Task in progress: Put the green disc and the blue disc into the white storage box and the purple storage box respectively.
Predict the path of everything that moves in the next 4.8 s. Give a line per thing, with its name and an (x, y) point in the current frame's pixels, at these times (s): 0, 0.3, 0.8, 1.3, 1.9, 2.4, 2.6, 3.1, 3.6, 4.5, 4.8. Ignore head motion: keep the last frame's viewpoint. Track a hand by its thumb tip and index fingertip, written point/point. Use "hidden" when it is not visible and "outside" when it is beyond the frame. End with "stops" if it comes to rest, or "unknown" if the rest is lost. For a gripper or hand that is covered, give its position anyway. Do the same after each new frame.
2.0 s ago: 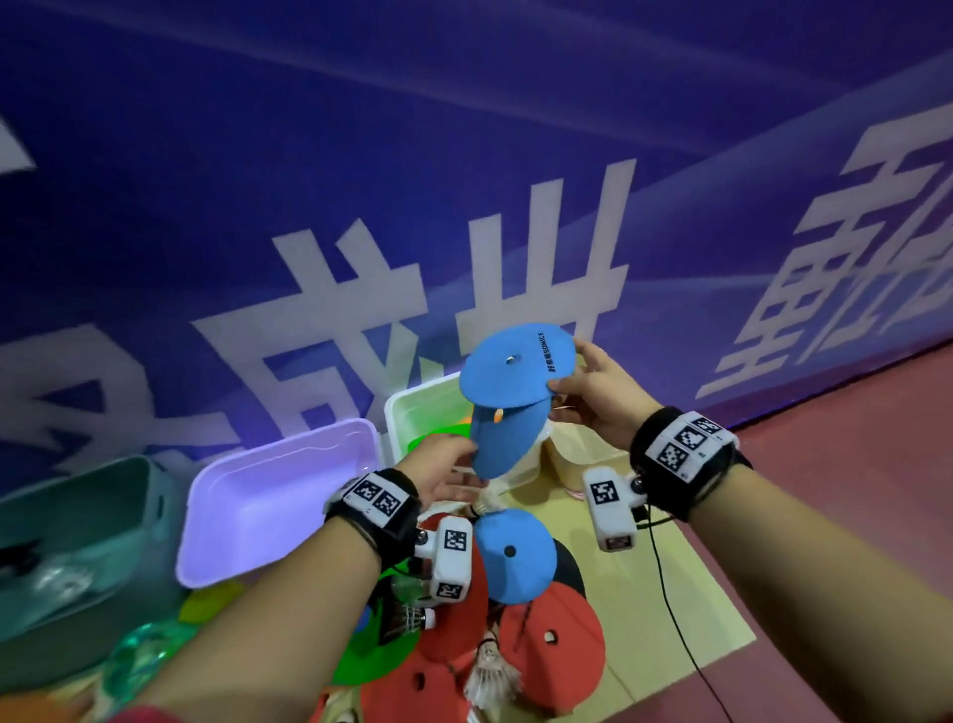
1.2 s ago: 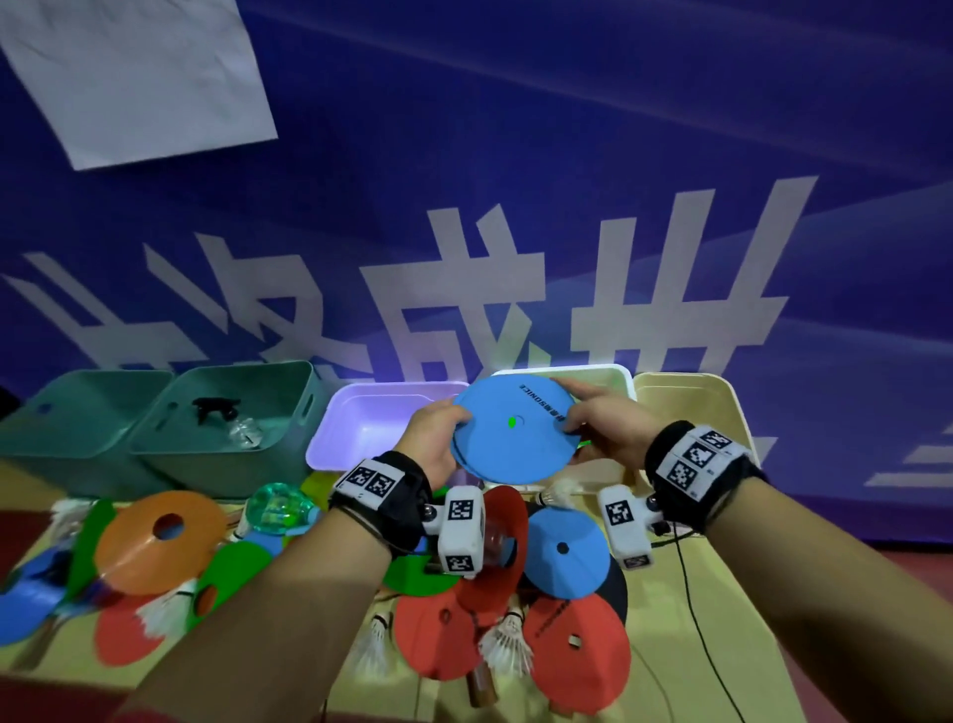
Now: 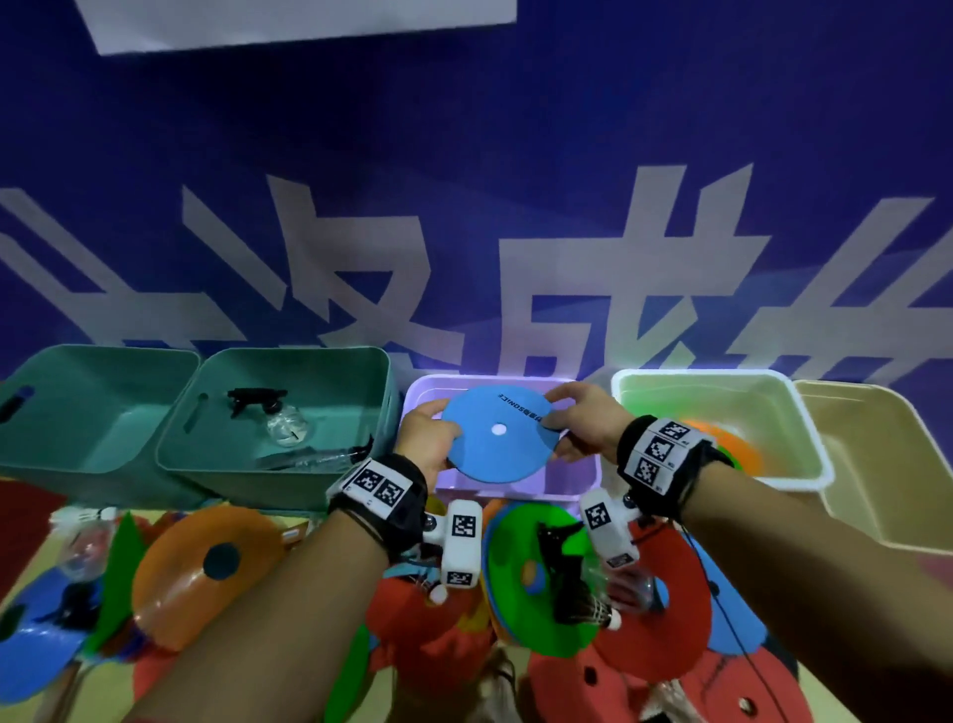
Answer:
blue flat discs with black lettering: (500, 432) (493, 441) (491, 454) (502, 459) stops
plain blue flat disc: (727, 599) (727, 599) (727, 599) (727, 599) (727, 599) (727, 599) (727, 599) (727, 599) (727, 599) (760, 679) (776, 668)
red flat disc: (748, 695) (748, 695) (748, 695) (748, 695) (748, 695) (748, 695) (748, 695) (748, 695) (748, 695) (748, 695) outside
left hand: (458, 432)/(456, 403) (449, 436)/(450, 428) (459, 442)/(461, 437) (459, 437)/(464, 431) (511, 468)/(523, 452) (687, 581)/(696, 564) (725, 599)/(733, 582) (706, 632)/(721, 620) (658, 651)/(676, 636) (679, 675)/(698, 660) (699, 674)/(705, 651)
right hand: (551, 423)/(548, 404) (543, 437)/(533, 417) (519, 441)/(519, 442) (515, 431)/(518, 421) (603, 440)/(592, 421) (825, 551)/(802, 525) (883, 582)/(858, 553) (838, 654)/(823, 634) (775, 629)/(780, 603) (812, 701)/(807, 695) (819, 685)/(812, 660)

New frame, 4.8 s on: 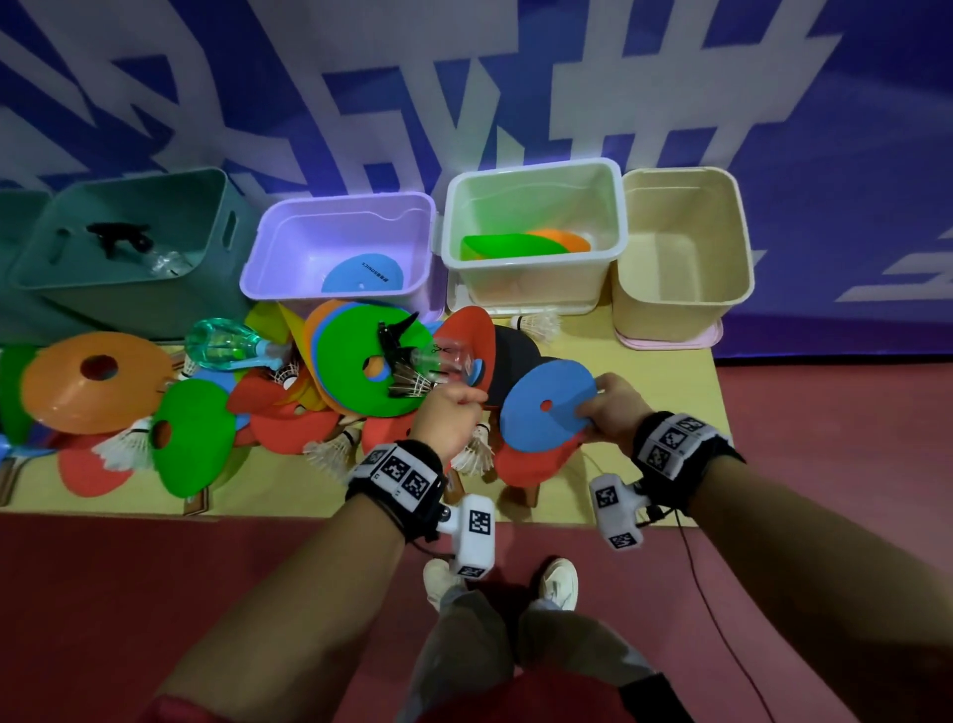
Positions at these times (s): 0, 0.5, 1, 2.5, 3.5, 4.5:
plain blue flat disc: (548, 405) (582, 359) (573, 339) (634, 227) (577, 209) (325, 242)
red flat disc: (533, 459) (559, 418) (548, 398) (577, 269) (536, 264) hidden
red cone disc: (465, 347) (469, 341) (474, 330) (518, 220) (513, 240) (513, 240)
left hand: (472, 408)/(487, 395) (493, 402)/(486, 372) (470, 364)/(466, 333) (491, 230)/(503, 232) (490, 244)/(496, 235) (245, 251)/(245, 230)
right hand: (580, 414)/(581, 399) (606, 369)/(617, 339) (593, 352)/(601, 324) (668, 213)/(694, 175) (619, 186)/(632, 143) (340, 222)/(336, 201)

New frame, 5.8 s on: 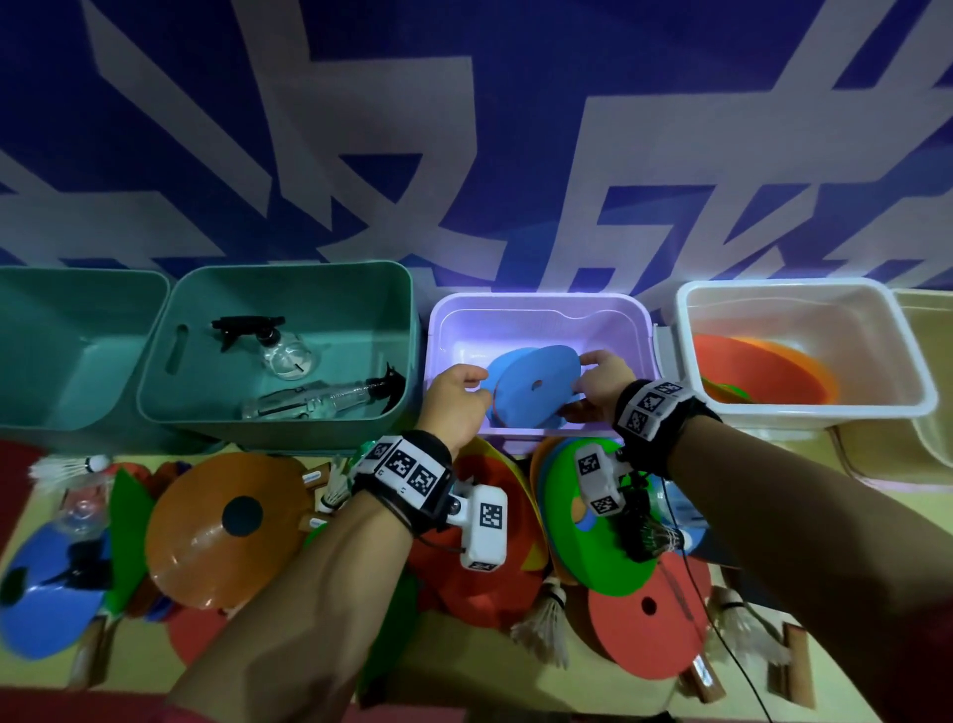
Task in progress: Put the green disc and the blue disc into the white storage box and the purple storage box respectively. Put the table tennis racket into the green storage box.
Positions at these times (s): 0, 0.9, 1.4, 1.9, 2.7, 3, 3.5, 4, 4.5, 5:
black-feathered shuttlecock: (655, 538) (655, 538) (655, 538) (663, 536) (658, 533) (714, 550) (713, 563) (739, 567) (815, 549) outside
black and red table tennis racket: (768, 614) (768, 614) (768, 614) (768, 614) (768, 614) (768, 614) (804, 565) (840, 561) (936, 579) outside
left hand: (481, 391)/(485, 371) (573, 436)/(576, 416) (735, 564)/(730, 541) (680, 534)/(671, 510) (664, 544)/(660, 515) (713, 549)/(728, 539) (711, 563)/(716, 547) (740, 562)/(741, 543) (824, 540)/(835, 534) outside
right hand: (578, 393)/(575, 364) (710, 408)/(700, 374) outside/(940, 501) (914, 558)/(888, 523) (856, 561)/(848, 547) (837, 628)/(851, 632) (783, 656)/(800, 639) (859, 632)/(878, 627) outside outside

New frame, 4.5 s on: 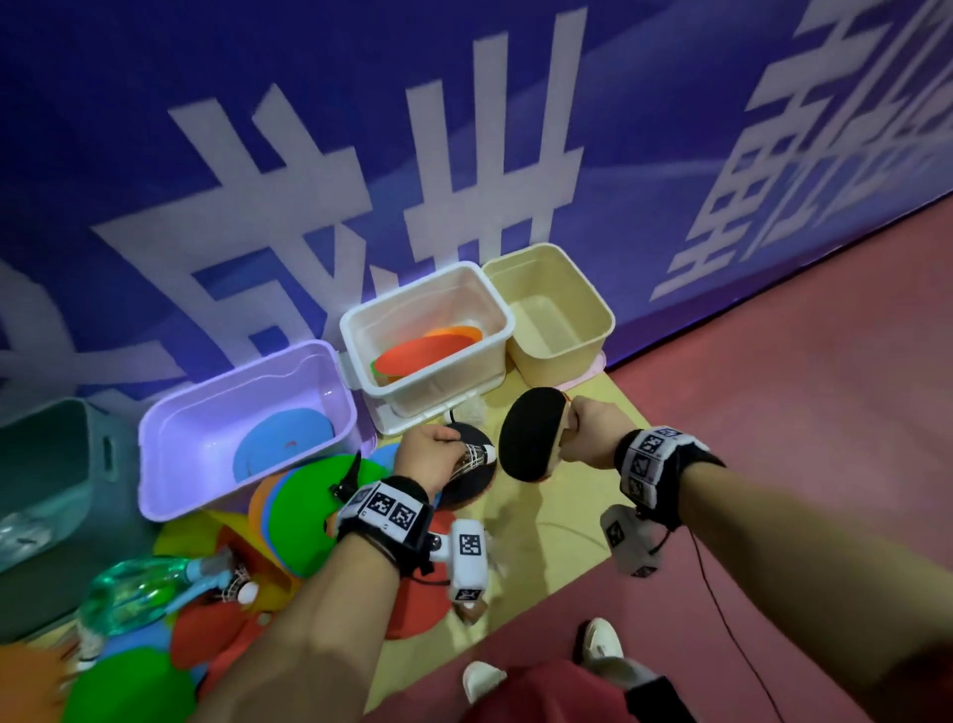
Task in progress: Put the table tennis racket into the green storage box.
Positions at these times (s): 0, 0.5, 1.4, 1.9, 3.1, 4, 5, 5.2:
black-feathered shuttlecock: (475, 456) (519, 347) (562, 318) (572, 336) hidden hidden hidden hidden
black and red table tennis racket: (535, 434) (567, 331) (625, 248) (613, 239) outside outside outside outside
left hand: (463, 447)/(464, 438) (499, 325)/(509, 331) (570, 316)/(562, 317) (564, 327)/(556, 323) outside outside outside outside
right hand: (566, 446)/(574, 429) (624, 336)/(642, 321) (674, 266)/(673, 261) (664, 255)/(663, 251) outside outside outside outside

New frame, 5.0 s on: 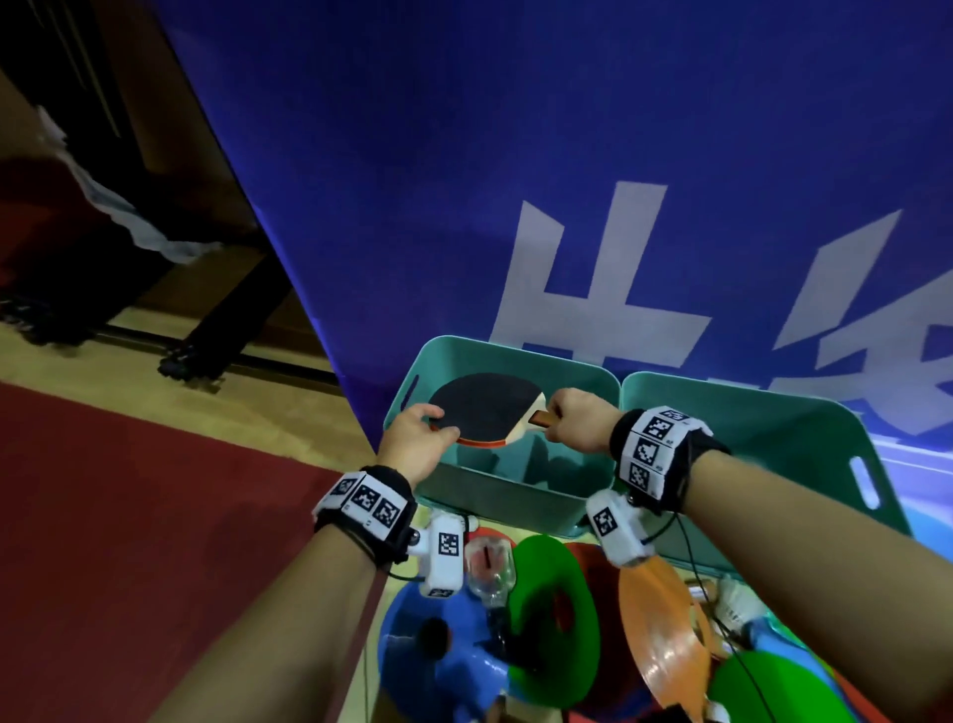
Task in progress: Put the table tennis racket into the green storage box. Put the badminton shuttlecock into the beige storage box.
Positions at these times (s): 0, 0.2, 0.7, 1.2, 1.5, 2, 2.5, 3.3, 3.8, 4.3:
black and red table tennis racket: (485, 408) (483, 414) (487, 434) (487, 444) (480, 446) (485, 444) (504, 454) (504, 454) hidden hidden
left hand: (464, 430)/(449, 416) (454, 434)/(451, 420) (464, 444)/(464, 441) (473, 445)/(478, 440) (472, 445)/(478, 439) (475, 440)/(477, 428) (490, 434)/(489, 417) (925, 707)/(907, 666) outside outside
right hand: (552, 432)/(554, 425) (546, 432)/(546, 431) (529, 450)/(531, 448) (521, 455)/(528, 457) (523, 455)/(513, 438) (510, 453)/(518, 426) (558, 436)/(561, 404) outside outside outside

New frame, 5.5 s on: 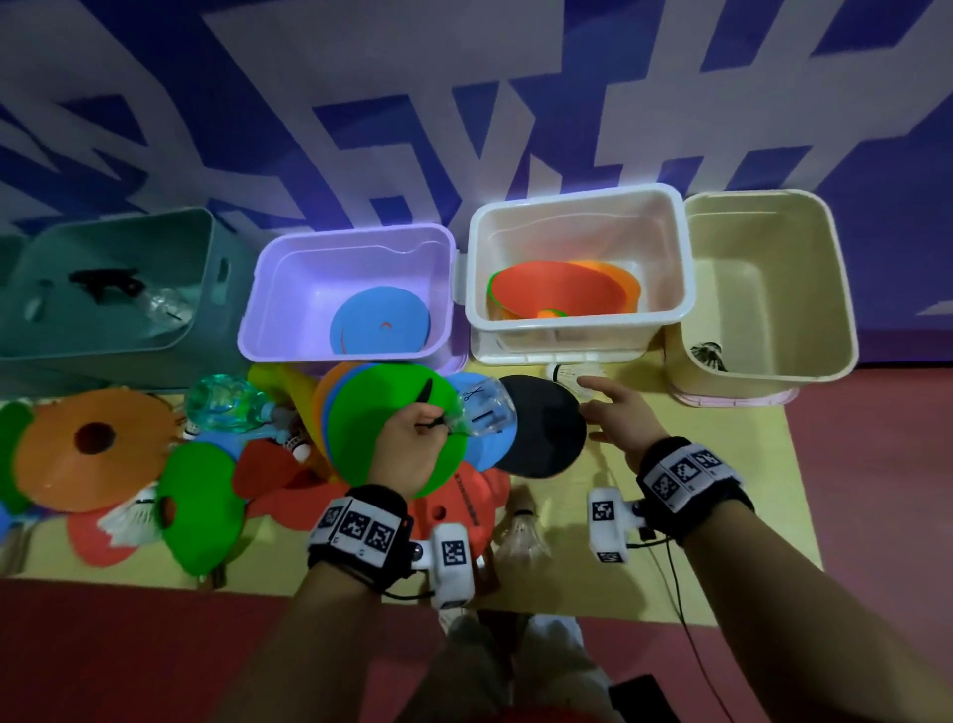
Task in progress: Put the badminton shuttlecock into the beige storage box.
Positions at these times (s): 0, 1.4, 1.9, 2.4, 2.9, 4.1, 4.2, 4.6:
white shuttlecock: (575, 377) (488, 374) (485, 386) (481, 373) (457, 365) (833, 291) (818, 288) (772, 298)
green cone disc with blue one nested beneath: (384, 423) (398, 432) (399, 436) (385, 432) (314, 409) (616, 273) (616, 274) (594, 278)
left hand: (441, 426)/(443, 414) (350, 426)/(346, 401) (345, 434)/(347, 414) (321, 421)/(341, 395) (241, 396)/(266, 370) (583, 289)/(573, 288) (588, 293)/(580, 293) (584, 294)/(582, 297)
right hand: (586, 407)/(577, 382) (512, 382)/(497, 382) (506, 394)/(491, 394) (502, 384)/(487, 382) (478, 378)/(458, 376) (916, 328)/(890, 304) (900, 316)/(874, 295) (837, 312)/(817, 299)

